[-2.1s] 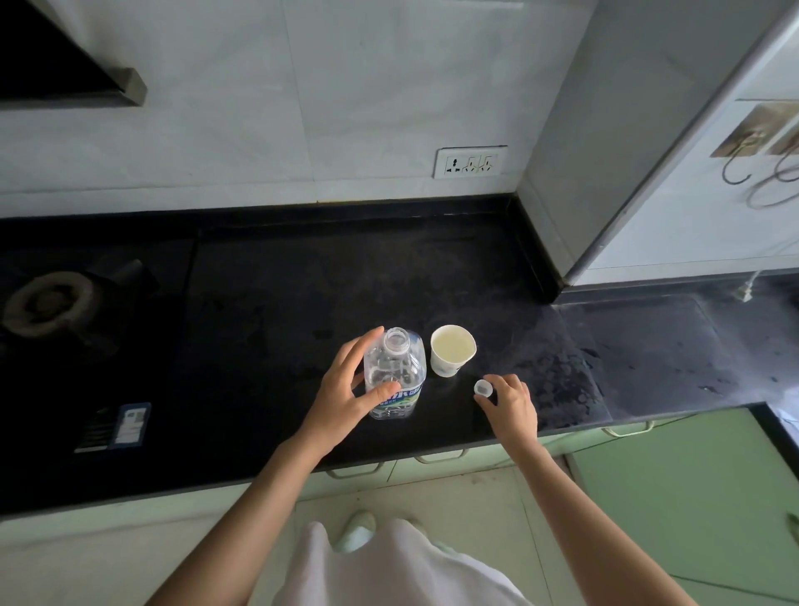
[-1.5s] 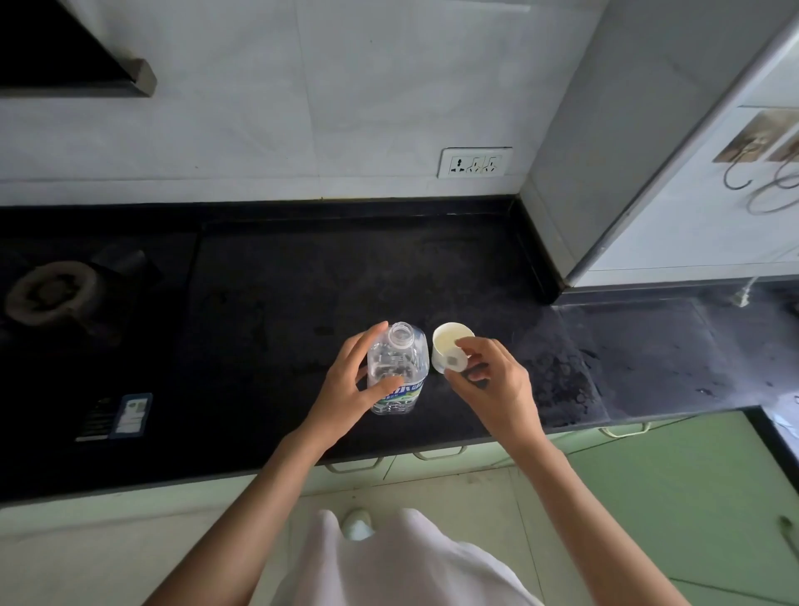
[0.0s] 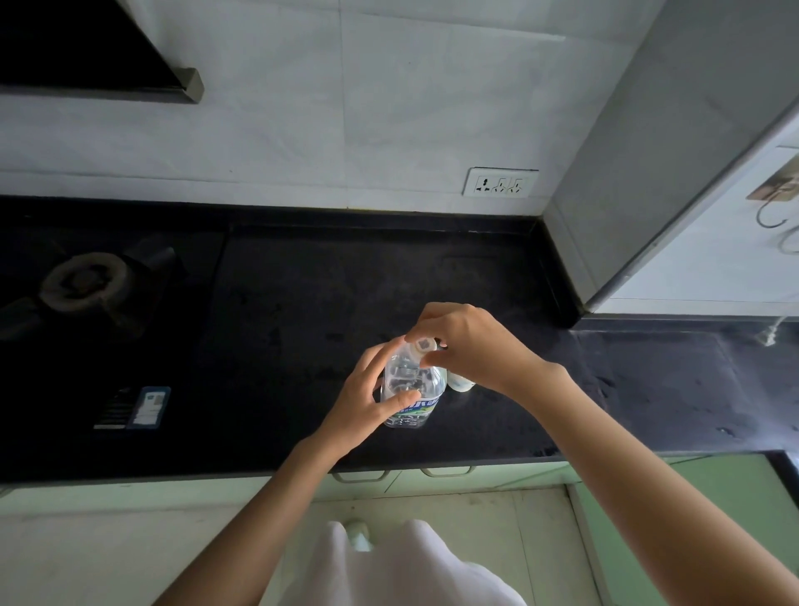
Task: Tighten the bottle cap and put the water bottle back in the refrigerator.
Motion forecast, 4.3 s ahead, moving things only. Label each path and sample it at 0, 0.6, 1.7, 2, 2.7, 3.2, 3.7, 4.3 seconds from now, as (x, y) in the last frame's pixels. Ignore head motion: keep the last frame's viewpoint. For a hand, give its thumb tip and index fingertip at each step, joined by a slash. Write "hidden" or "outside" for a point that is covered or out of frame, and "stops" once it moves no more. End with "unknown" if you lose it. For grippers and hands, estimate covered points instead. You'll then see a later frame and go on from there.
right hand: (418, 359)/(402, 342) (416, 355)/(403, 336) (417, 370)/(403, 322) (413, 360)/(415, 338) (412, 354)/(428, 341) (407, 354)/(419, 338) (419, 356)/(415, 336) (418, 355)/(408, 334)

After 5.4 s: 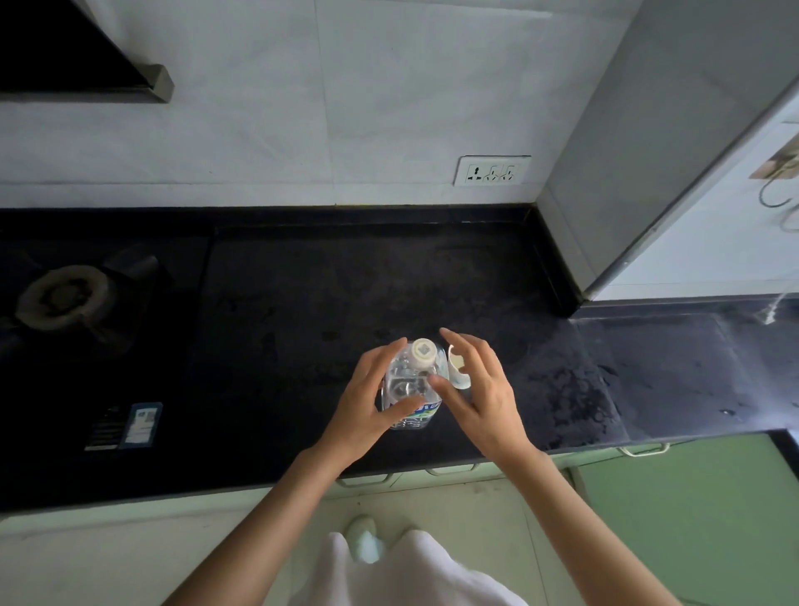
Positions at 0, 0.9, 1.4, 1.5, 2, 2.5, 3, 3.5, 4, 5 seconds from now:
clear plastic water bottle: (413, 389) (399, 364) (362, 362) (356, 388) outside outside hidden hidden hidden hidden
white bottle cap: (423, 351) (408, 310) (337, 267) (317, 294) outside hidden hidden hidden hidden hidden
left hand: (424, 394)/(406, 337) (399, 380)/(369, 315) (361, 366)/(301, 307) (353, 386)/(285, 339) outside unknown
right hand: (430, 372)/(442, 330) (408, 378)/(436, 324) (374, 359)/(387, 296) (368, 377)/(370, 309) outside outside unknown

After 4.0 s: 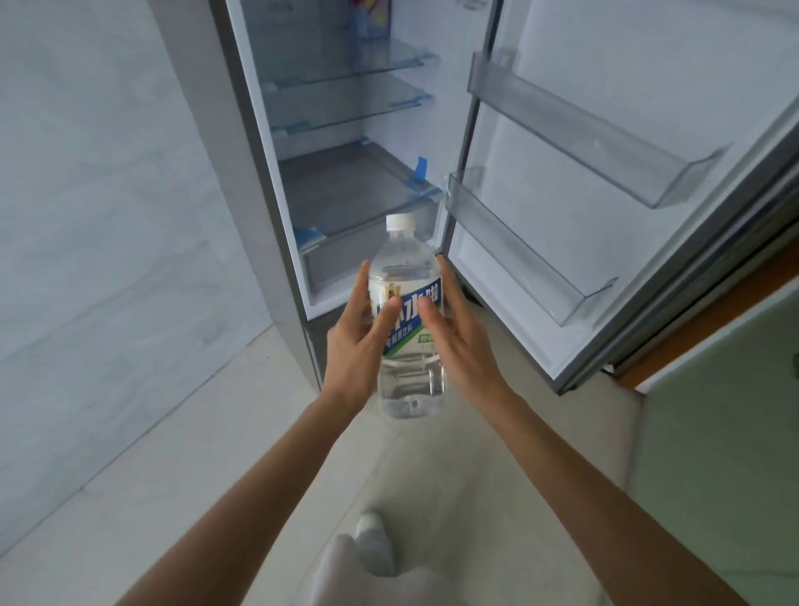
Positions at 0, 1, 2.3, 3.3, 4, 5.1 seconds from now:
clear plastic water bottle: (407, 321) (358, 5) outside outside stops
white bottle cap: (401, 222) outside outside outside stops
grey refrigerator door: (612, 175) (612, 175) (612, 175) (612, 175) (612, 175) (783, 129)
left hand: (395, 298)/(368, 261) outside outside (336, 183)/(326, 181) (458, 272)/(444, 249) (571, 333)/(552, 312)
right hand: (419, 293)/(431, 252) outside outside (397, 147)/(399, 145) (563, 240)/(551, 230) (725, 285)/(755, 227)

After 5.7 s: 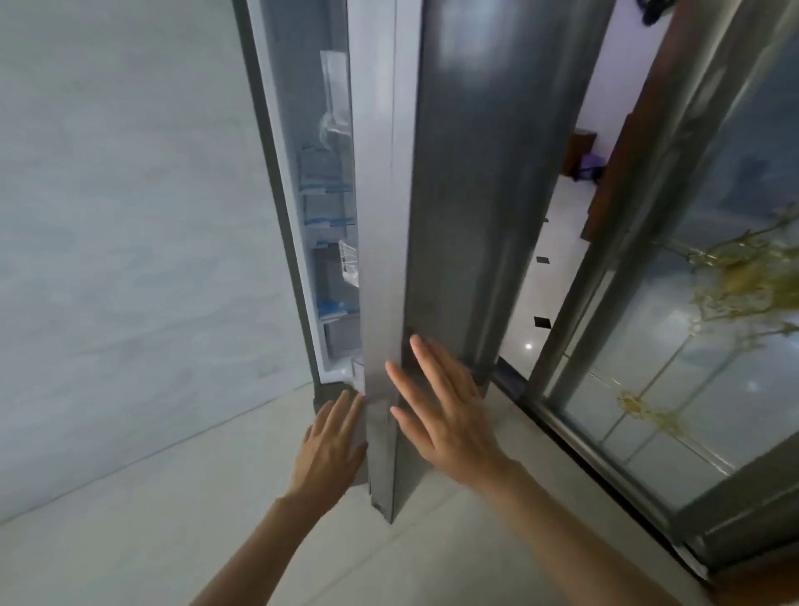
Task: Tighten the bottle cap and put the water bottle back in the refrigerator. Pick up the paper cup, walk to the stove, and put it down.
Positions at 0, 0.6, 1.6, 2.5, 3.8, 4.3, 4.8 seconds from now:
grey refrigerator door: (456, 212) (446, 187) (464, 351) stops
left hand: (363, 457)/(358, 400) (305, 359)/(291, 320) (190, 447)/(164, 458) unknown
right hand: (394, 402)/(398, 352) (301, 290)/(295, 249) (231, 369)/(229, 369) outside unknown

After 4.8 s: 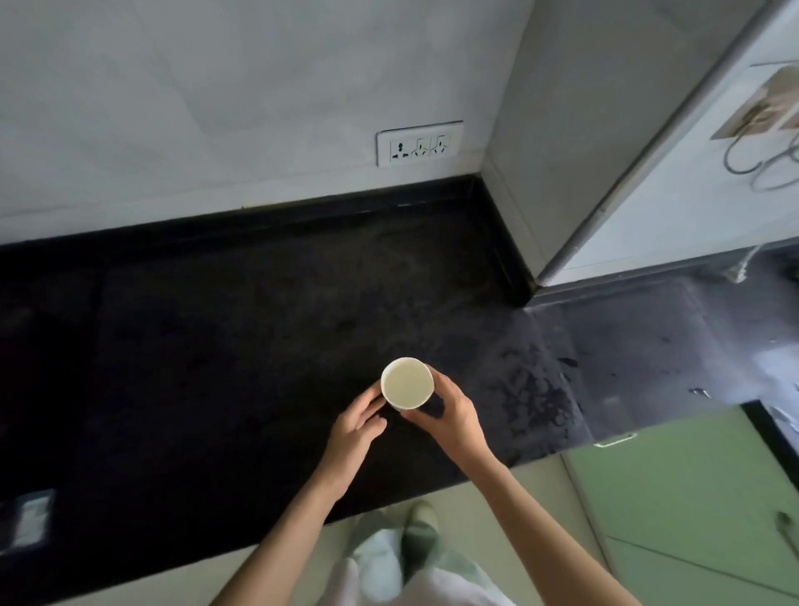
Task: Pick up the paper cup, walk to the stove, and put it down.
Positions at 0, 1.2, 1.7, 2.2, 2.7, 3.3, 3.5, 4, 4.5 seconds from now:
white paper cup: (407, 384) (401, 422) outside outside outside hidden hidden hidden hidden
left hand: (383, 421)/(386, 382) (396, 508)/(369, 431) outside outside unknown
right hand: (401, 412)/(416, 367) (396, 464)/(403, 389) outside outside outside unknown

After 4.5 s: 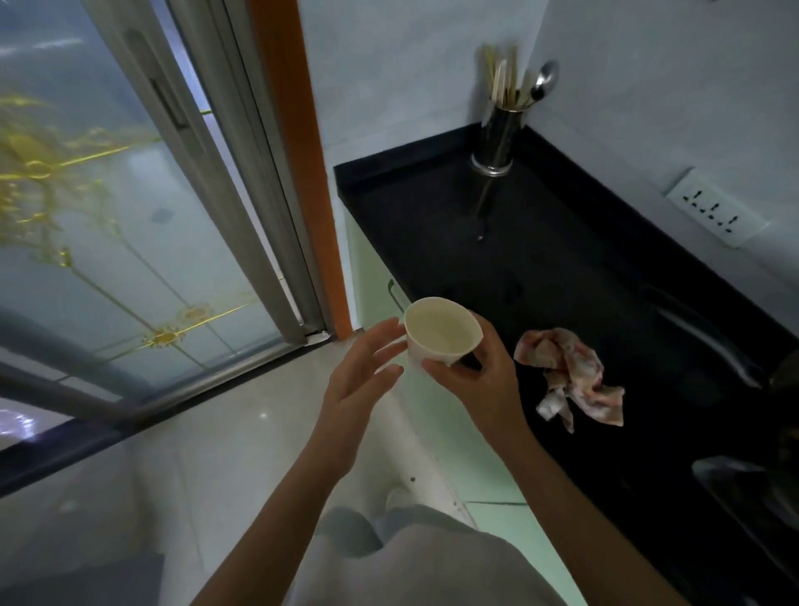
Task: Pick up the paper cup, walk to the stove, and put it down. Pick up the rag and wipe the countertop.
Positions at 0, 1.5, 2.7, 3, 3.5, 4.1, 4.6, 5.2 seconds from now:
white paper cup: (441, 332) (458, 167) (449, 183) stops
left hand: (399, 358)/(400, 320) (428, 172)/(442, 156) (418, 188)/(438, 171) (421, 179)/(435, 171) (434, 189)/(452, 176) (483, 285)/(508, 278) (500, 322)/(525, 314) (518, 310)/(543, 304)
right hand: (423, 357)/(449, 316) (442, 176)/(468, 164) (433, 193)/(460, 183) (435, 197)/(469, 186) (478, 218)/(496, 211) (511, 359)/(535, 354) (539, 395)/(576, 399) (538, 335)/(590, 347)

